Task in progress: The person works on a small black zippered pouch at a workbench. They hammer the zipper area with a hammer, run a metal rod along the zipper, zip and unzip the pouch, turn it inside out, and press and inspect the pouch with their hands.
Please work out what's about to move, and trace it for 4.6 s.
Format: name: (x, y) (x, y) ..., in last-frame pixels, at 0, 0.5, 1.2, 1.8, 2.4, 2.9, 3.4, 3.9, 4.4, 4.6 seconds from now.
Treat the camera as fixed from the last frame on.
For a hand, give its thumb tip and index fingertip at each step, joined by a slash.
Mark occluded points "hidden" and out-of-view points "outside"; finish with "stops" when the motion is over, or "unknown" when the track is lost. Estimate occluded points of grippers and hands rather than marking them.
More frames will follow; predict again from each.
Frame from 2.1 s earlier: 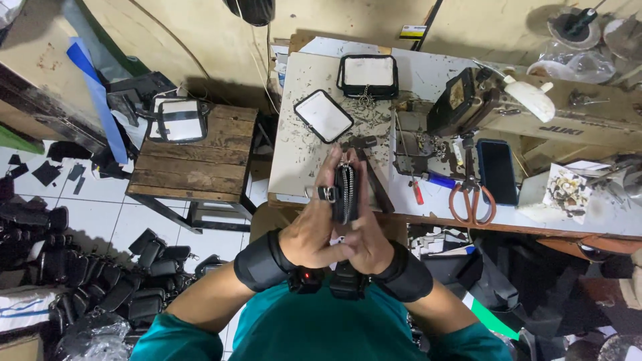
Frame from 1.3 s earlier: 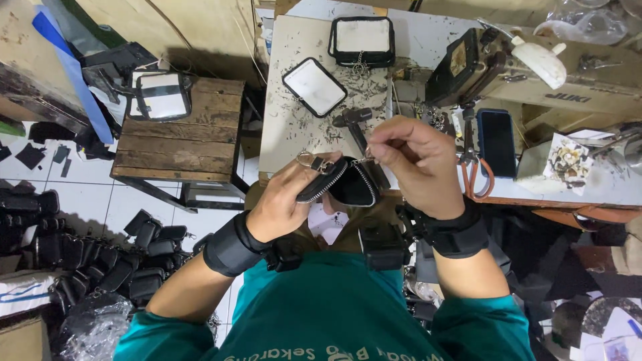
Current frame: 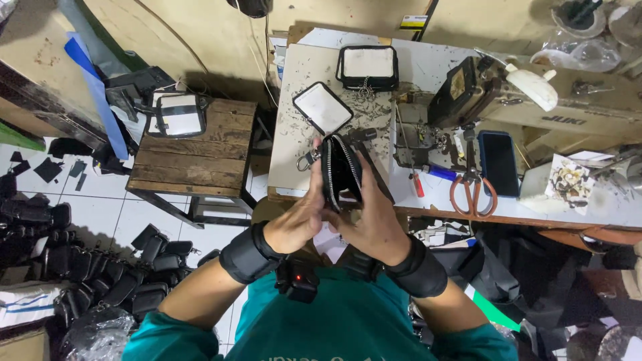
small black zippered pouch: (340, 171) (323, 212) (301, 186) (277, 178) (280, 177) (281, 180) (279, 182) (281, 182) (284, 175) (286, 170)
long metal rod with red handle: (409, 153) (409, 153) (403, 147) (377, 177) (341, 185) (347, 181) (349, 180) (354, 181) (345, 180) (350, 179)
left hand: (317, 215)/(319, 156) (333, 250)/(351, 184) (324, 204)/(316, 160) (302, 194)/(288, 154) (288, 192)/(288, 153) (289, 197)/(289, 157) (298, 195)/(288, 159) (311, 203)/(294, 158) (312, 201)/(293, 150) (313, 197)/(292, 146)
right hand: (318, 208)/(360, 140) (327, 214)/(315, 201) (411, 183)/(415, 175) (421, 208)/(418, 200) (414, 205)/(393, 201) (401, 201)/(398, 193) (404, 197)/(401, 197) (406, 198)/(402, 197) (393, 200)/(385, 201) (401, 199)/(394, 194)

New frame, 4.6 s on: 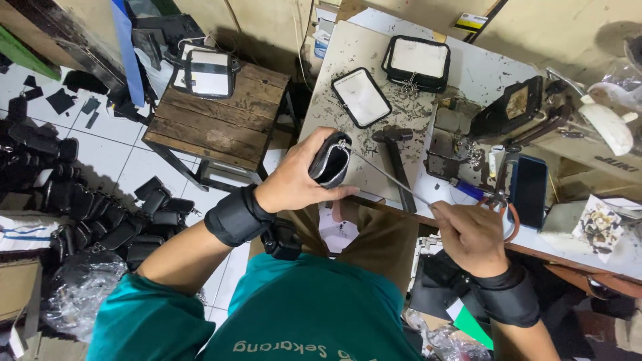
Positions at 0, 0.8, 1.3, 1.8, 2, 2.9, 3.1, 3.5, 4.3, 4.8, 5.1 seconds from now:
small black zippered pouch: (331, 159) (342, 171) (341, 170) (342, 170) (342, 165) (340, 164) (342, 169) (338, 149) (333, 143) (341, 154) (341, 159)
long metal rod with red handle: (398, 183) (408, 182) (405, 178) (408, 182) (407, 182) (403, 182) (408, 181) (404, 189) (385, 197) (385, 199) (384, 203)
left hand: (352, 193)/(342, 137) (343, 199)/(360, 137) (339, 197)/(358, 134) (339, 194)/(358, 141) (343, 188)/(360, 133) (343, 190)/(358, 134) (349, 197)/(361, 139) (359, 186)/(349, 115) (357, 173)/(331, 109) (363, 181)/(340, 124) (360, 178)/(342, 129)
right hand: (438, 213)/(432, 206) (438, 199)/(433, 212) (434, 194)/(431, 210) (436, 196)/(434, 212) (436, 198)/(436, 210) (437, 198)/(438, 212) (441, 190)/(440, 209) (436, 205)/(437, 215) (419, 234)/(410, 219) (416, 230)/(405, 219) (413, 233)/(401, 224)

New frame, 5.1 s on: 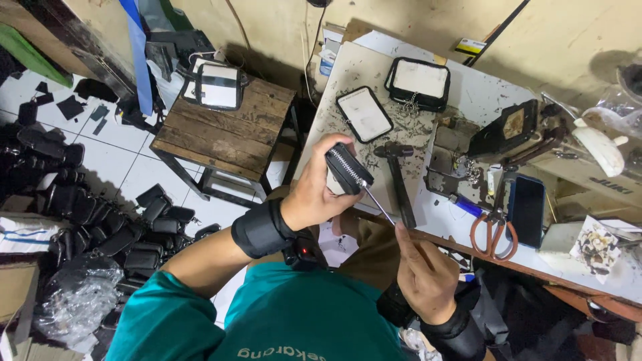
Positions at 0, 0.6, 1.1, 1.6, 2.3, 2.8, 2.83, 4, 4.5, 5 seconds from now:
right hand: (413, 243)/(402, 233) (420, 240)/(400, 233) (423, 240)/(403, 230) (415, 239)/(403, 233) (429, 238)/(408, 229) (416, 239)/(403, 231) (415, 239)/(403, 230) (422, 242)/(402, 233) (423, 238)/(407, 229) (419, 235)/(406, 227)

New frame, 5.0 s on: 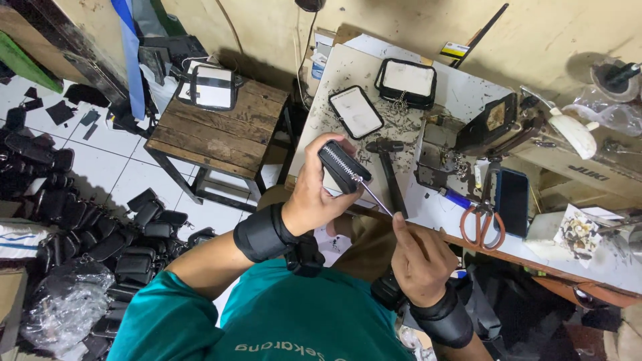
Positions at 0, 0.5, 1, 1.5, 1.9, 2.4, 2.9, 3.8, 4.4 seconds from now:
small black zippered pouch: (343, 166) (328, 143) (337, 158) (349, 165) (383, 192) (375, 202) (338, 176) (333, 189) (335, 174)
long metal rod with red handle: (382, 206) (400, 190) (430, 168) (435, 173) (435, 173) (435, 173) (425, 174) (403, 207) (380, 222)
left hand: (362, 186)/(340, 138) (352, 158)/(321, 112) (338, 147)/(326, 120) (345, 149)/(333, 135) (392, 197)/(375, 162) (387, 193)/(383, 161) (343, 145)/(344, 152) (345, 183)/(358, 155) (348, 155)/(353, 151)
right hand: (410, 229)/(397, 220) (430, 235)/(420, 214) (435, 212)/(435, 187) (394, 213)/(410, 185) (384, 215)/(398, 192) (413, 224)/(416, 206) (426, 207)/(430, 203) (440, 239)/(429, 223) (433, 238)/(411, 233)

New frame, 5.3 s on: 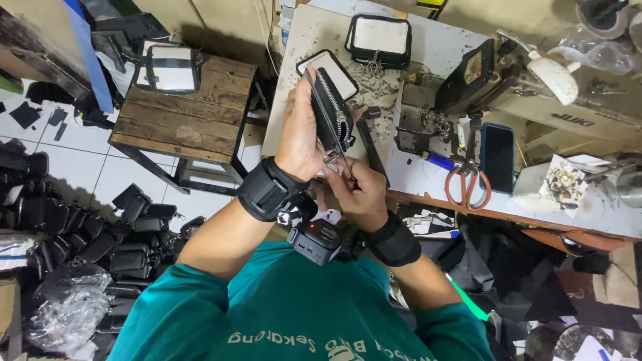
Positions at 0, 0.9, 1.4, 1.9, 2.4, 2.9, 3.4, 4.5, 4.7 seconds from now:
small black zippered pouch: (331, 112) (327, 121) (331, 133) (333, 149) (345, 158) (337, 167) (320, 160) (314, 148) (312, 145)
long metal rod with red handle: (335, 132) (359, 107) (362, 105) (329, 116) (354, 106) (335, 128) (383, 160) (378, 188) (371, 181)
left hand: (310, 69)/(338, 74) (309, 88)/(302, 97) (316, 94)/(314, 109) (333, 115)/(343, 129) (335, 161)/(341, 114) (343, 198)/(355, 148) (329, 190)/(339, 140) (324, 182)/(335, 137) (323, 178)/(333, 135)
right hand: (329, 172)/(335, 171) (370, 156)/(361, 160) (367, 156)/(371, 145) (344, 159)/(351, 150) (356, 164)/(368, 165) (344, 174)/(357, 174) (419, 188)/(415, 185) (422, 202)/(421, 201) (418, 201)/(406, 190)

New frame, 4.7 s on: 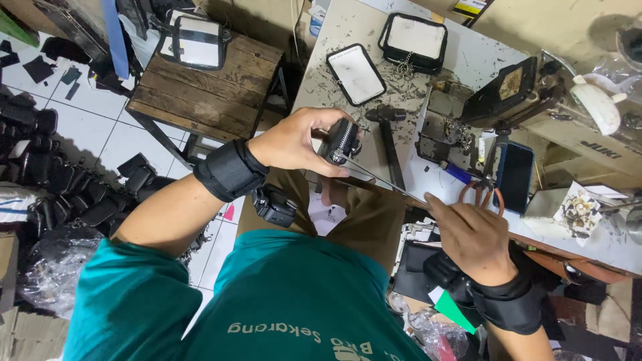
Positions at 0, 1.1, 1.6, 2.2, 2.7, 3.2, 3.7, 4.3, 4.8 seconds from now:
small black zippered pouch: (339, 141) (344, 144) (384, 184) (456, 325) (337, 360) (345, 355) (343, 337) hidden hidden
long metal rod with red handle: (394, 187) (441, 155) (434, 169) stops
left hand: (346, 177)/(362, 134) (360, 171)/(368, 118) (385, 203)/(412, 164) (430, 230)/(454, 206) (387, 203)/(405, 185) (349, 158)/(327, 147) (384, 174)/(394, 157) unknown
right hand: (439, 213)/(429, 200) (442, 195)/(444, 175) (420, 206)/(438, 178) (452, 330)/(460, 329) (333, 355)/outside (339, 351)/(342, 360) (340, 331)/(347, 345) (376, 343)/(376, 347) (393, 255)/(393, 245)

